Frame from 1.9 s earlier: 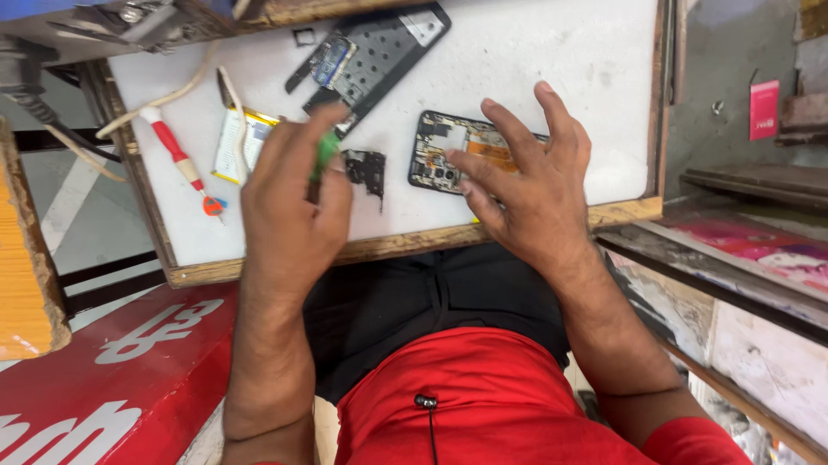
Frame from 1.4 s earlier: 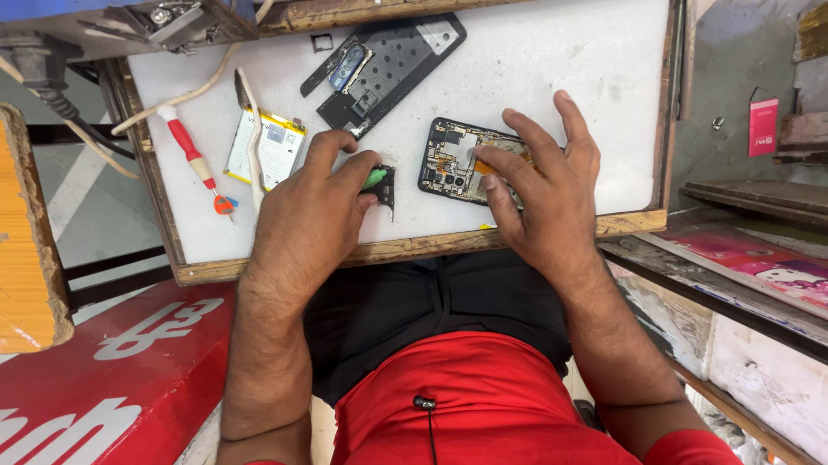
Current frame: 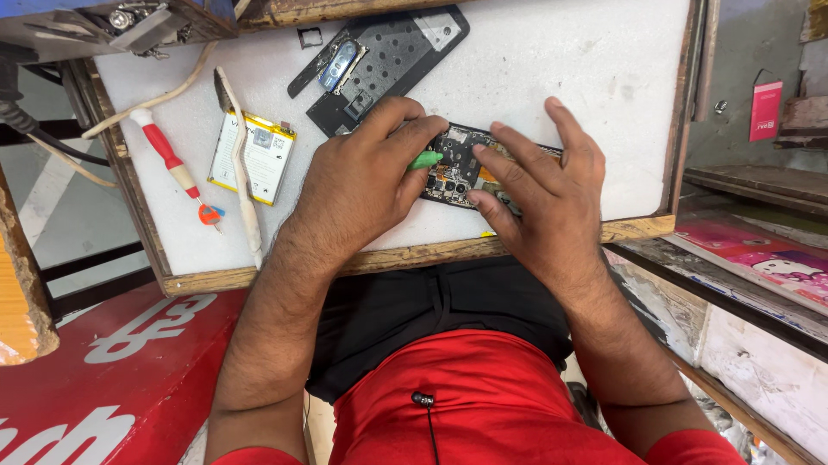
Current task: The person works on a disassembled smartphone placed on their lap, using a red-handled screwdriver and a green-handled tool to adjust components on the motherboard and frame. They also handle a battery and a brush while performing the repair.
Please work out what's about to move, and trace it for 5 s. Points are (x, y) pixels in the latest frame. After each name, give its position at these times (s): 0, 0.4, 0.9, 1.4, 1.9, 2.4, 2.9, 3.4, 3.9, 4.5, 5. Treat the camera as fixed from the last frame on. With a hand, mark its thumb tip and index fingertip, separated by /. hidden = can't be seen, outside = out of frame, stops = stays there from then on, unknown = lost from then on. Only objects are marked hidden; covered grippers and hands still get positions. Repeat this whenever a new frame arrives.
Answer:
green-handled screwdriver: (424, 160) (427, 160) (431, 163) (432, 160) (431, 161) (428, 160) (427, 161) (433, 164) (430, 162) (431, 161) (288, 202)
small black motherboard cover: (452, 154) (456, 153) (457, 157) (456, 158) (457, 158) (457, 155) (458, 155) (462, 155) (460, 154) (461, 156) (352, 196)
left hand: (431, 171)/(438, 123) (435, 170)/(440, 121) (441, 174)/(444, 120) (441, 172)/(442, 120) (447, 172)/(443, 122) (442, 170)/(438, 125) (441, 169)/(441, 119) (444, 176)/(444, 120) (444, 172)/(444, 122) (446, 171)/(442, 126) (332, 189)/(330, 166)
right hand: (469, 203)/(479, 152) (471, 203)/(477, 161) (464, 210)/(472, 167) (470, 203)/(473, 164) (468, 204)/(477, 167) (468, 206)/(475, 164) (478, 196)/(485, 170) (483, 200)/(483, 178) (480, 200)/(479, 183) (481, 199)/(481, 185) (494, 193)/(488, 173)

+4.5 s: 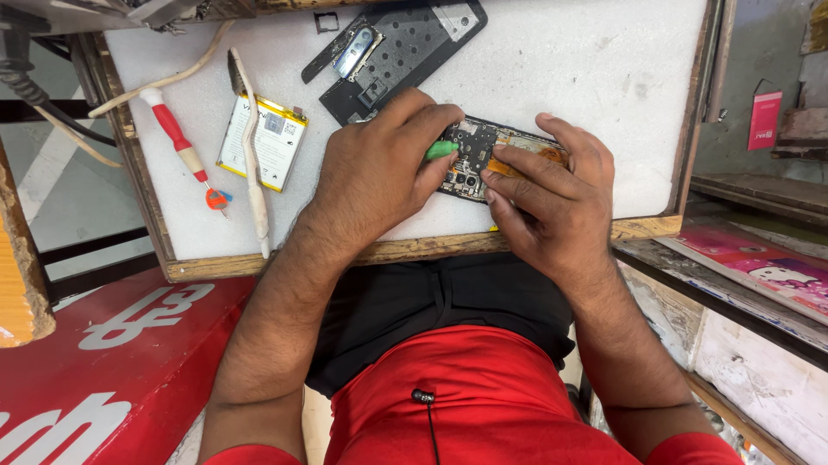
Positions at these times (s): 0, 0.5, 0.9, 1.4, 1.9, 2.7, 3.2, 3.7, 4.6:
green-handled screwdriver: (440, 150) (294, 186) (394, 184) (450, 156) hidden hidden hidden hidden hidden
small black motherboard cover: (471, 146) (358, 182) (347, 183) (332, 184) stops
left hand: (454, 161)/(452, 115) (339, 175)/(337, 151) (424, 183)/(406, 143) (476, 164)/(465, 114) (496, 169)/(492, 138) (505, 203)/(513, 178) (499, 160)/(497, 116) (491, 175)/(470, 157) (508, 171)/(493, 112)
right hand: (488, 192)/(488, 176) (502, 185)/(496, 164) (483, 185)/(479, 157) (488, 183)/(483, 157) (487, 185)/(485, 159) (488, 184)/(495, 162) (488, 182)/(486, 155) (486, 183)/(485, 161) (488, 182)/(487, 162)

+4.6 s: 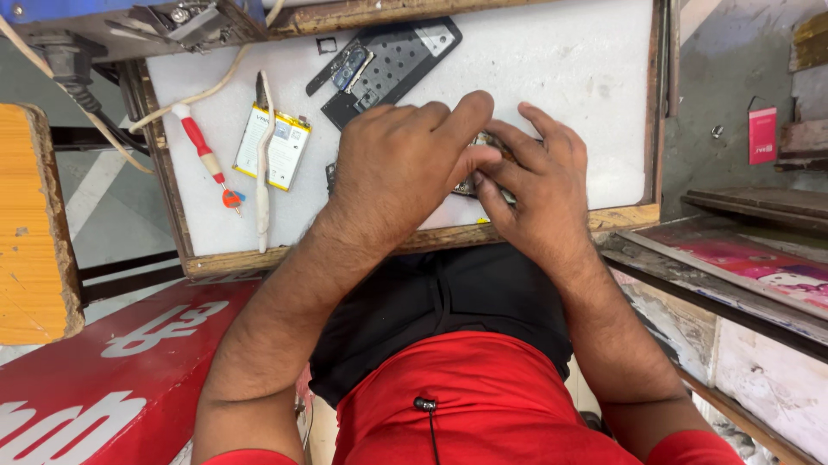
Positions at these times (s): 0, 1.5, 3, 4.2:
left hand: (493, 158)/(474, 105) (474, 158)/(470, 124) (465, 165)/(484, 131) (461, 169)/(460, 136)

